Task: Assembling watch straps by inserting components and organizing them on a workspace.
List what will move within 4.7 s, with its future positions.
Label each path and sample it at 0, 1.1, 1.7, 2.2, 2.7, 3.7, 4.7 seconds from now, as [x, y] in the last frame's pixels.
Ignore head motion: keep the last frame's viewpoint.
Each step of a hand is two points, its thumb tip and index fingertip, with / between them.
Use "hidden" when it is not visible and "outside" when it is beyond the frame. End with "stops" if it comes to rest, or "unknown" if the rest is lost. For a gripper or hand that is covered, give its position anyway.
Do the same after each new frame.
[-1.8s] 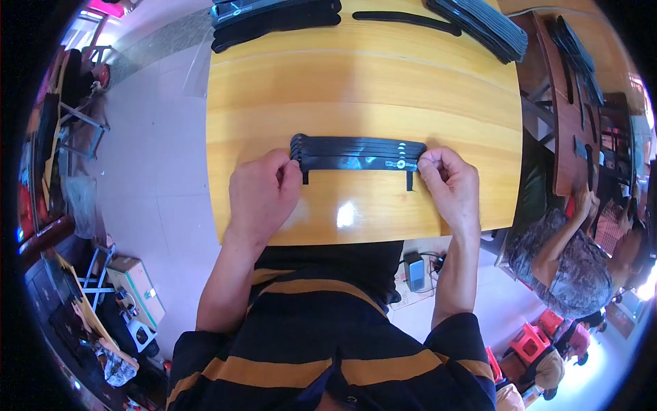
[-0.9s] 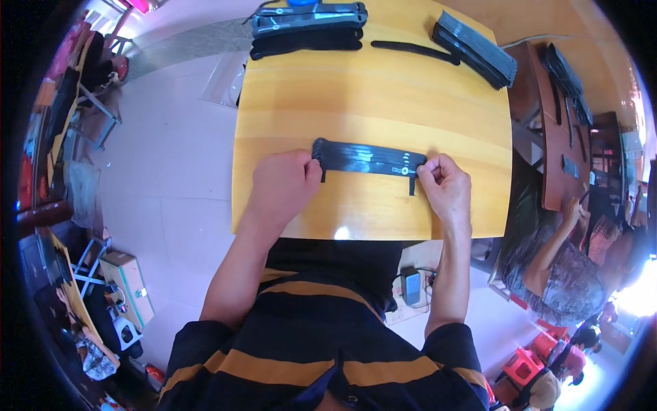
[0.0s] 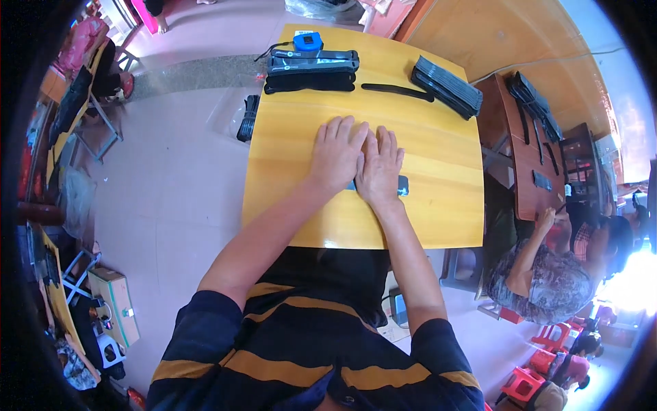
left hand: [359, 149]/[364, 125] [396, 159]/[398, 139] [334, 145]/[334, 123] [358, 140]/[353, 115] [350, 150]/[345, 121] [347, 143]/[345, 124] [337, 141]/[336, 126]
right hand: [358, 154]/[370, 131] [406, 158]/[415, 142] [412, 156]/[417, 141] [414, 156]/[421, 142] [413, 154]/[419, 140] [349, 137]/[359, 119] [390, 100]/[393, 85]

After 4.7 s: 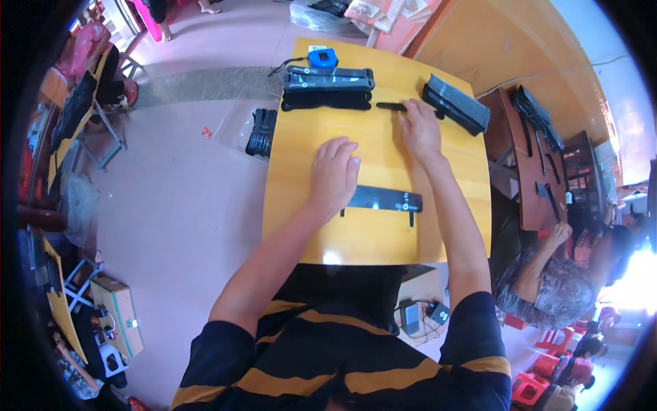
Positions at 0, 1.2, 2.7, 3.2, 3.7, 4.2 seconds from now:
black strap with loop end: [407, 108] [390, 235] [353, 296] [357, 286] [346, 276] [336, 270]
left hand: [355, 161]/[353, 146] [378, 238]/[374, 235] [348, 278]/[344, 285] [350, 279]/[344, 283] [338, 272]/[339, 277] [333, 270]/[327, 275]
right hand: [403, 119]/[406, 103] [393, 240]/[391, 229] [362, 297]/[361, 283] [363, 293]/[360, 277] [355, 283]/[349, 269] [346, 278]/[340, 264]

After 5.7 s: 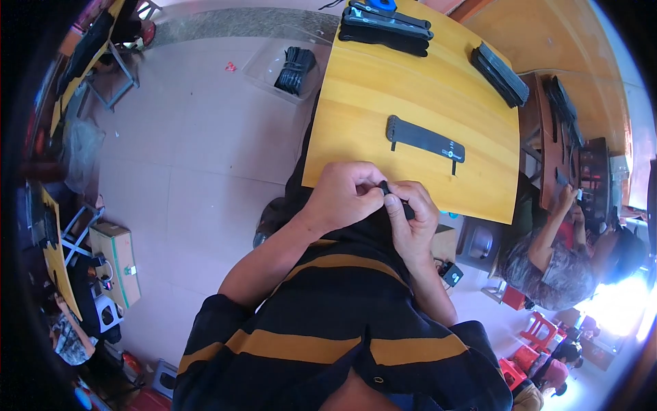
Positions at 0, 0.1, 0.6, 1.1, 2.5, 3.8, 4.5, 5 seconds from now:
black strap with loop end: [386, 190] [391, 193] [410, 202] [421, 203] [414, 207] [417, 206] [431, 208] [446, 308]
left hand: [379, 191]/[382, 187] [382, 194]/[384, 191] [393, 204]/[397, 201] [400, 203]/[406, 198] [393, 206]/[388, 214] [396, 207]/[390, 214] [418, 214]/[400, 222] [381, 316]/[356, 311]
right hand: [386, 196]/[389, 187] [390, 198]/[392, 190] [404, 204]/[407, 200] [409, 204]/[410, 202] [406, 208]/[409, 209] [411, 197]/[402, 203] [432, 197]/[413, 202] [521, 199]/[518, 196]

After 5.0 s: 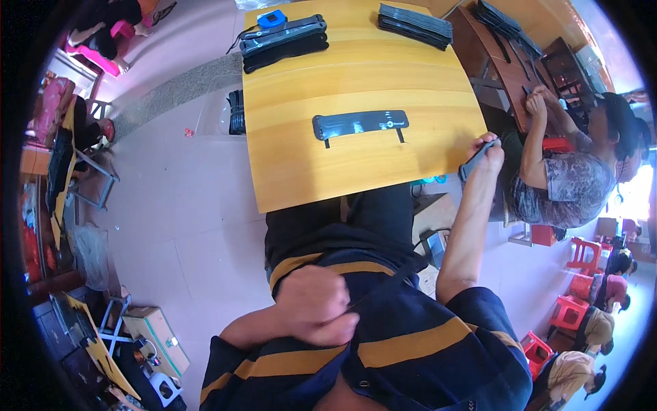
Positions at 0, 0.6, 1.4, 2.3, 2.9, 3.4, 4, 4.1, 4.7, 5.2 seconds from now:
black strap with loop end: [382, 287] [336, 56] [294, 80] [299, 77] stops
black strap with glossy back: [475, 159] [446, 193] [438, 189] [385, 196] [377, 193] [375, 184] [388, 185] [388, 185] [376, 175] [397, 151]
left hand: [354, 310]/[328, 311] [313, 42]/[316, 63] [256, 92]/[249, 108] [375, 185]/[374, 179] [368, 187]/[362, 183] [368, 186]/[368, 178] [371, 195]/[376, 176] [373, 195]/[376, 179] [360, 181]/[358, 176] [379, 197]/[382, 193]
right hand: [496, 135]/[490, 133] [481, 156]/[469, 155] [470, 152]/[456, 152] [385, 161]/[377, 170] [391, 172]/[375, 180] [381, 187]/[378, 174] [379, 189]/[386, 176] [379, 190]/[385, 177] [397, 180]/[390, 182] [402, 174]/[386, 179]

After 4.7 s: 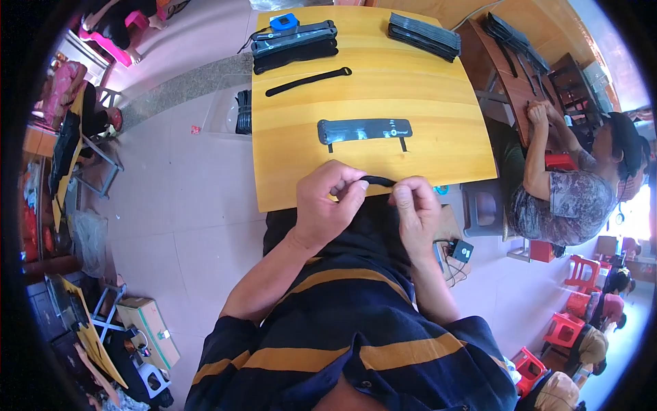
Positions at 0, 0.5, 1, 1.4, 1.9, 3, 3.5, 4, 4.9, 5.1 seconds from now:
black strap with glossy back: [378, 181] [400, 158] [375, 160] [381, 191] [375, 216] [374, 190] [370, 195] [370, 197] stops
left hand: [361, 185]/[360, 181] [379, 203]/[383, 198] [380, 203]/[384, 197] [372, 188]/[373, 188] [377, 184]/[376, 185] [369, 192]/[370, 200] [361, 201]/[365, 209] [360, 201]/[365, 211] stops
right hand: [398, 187]/[391, 188] [403, 181]/[387, 185] [396, 189]/[376, 171] [394, 192]/[375, 188] [384, 194]/[387, 199] [379, 196]/[380, 191] [375, 203]/[375, 199] [375, 204]/[375, 201] stops

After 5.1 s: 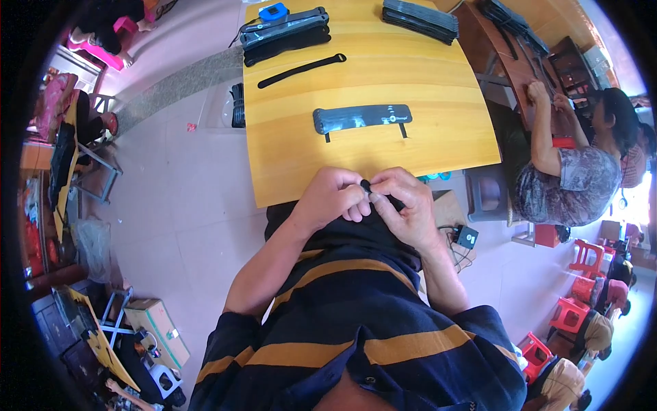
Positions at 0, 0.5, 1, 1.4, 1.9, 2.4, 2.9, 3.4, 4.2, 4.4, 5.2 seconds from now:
black strap with glossy back: [368, 187] [366, 185] [365, 184] [363, 183] [362, 185] [361, 185] [366, 184] [370, 186] [371, 188] [373, 188] [388, 188]
left hand: [358, 192]/[367, 202] [353, 191]/[364, 199] [357, 190]/[364, 199] [354, 189]/[362, 200] [354, 190]/[354, 202] [354, 190]/[353, 201] [360, 194]/[347, 202] [368, 200]/[359, 208] [377, 206]/[363, 207] [376, 205]/[367, 207] [346, 183]/[340, 203]
right hand: [375, 195]/[376, 192] [375, 192]/[376, 188] [372, 192]/[374, 189] [370, 193]/[372, 189] [369, 195]/[369, 192] [368, 198]/[368, 195] [372, 188]/[378, 185] [369, 194]/[379, 193] [375, 191]/[380, 194] [377, 186]/[381, 198] [423, 168]/[415, 185]

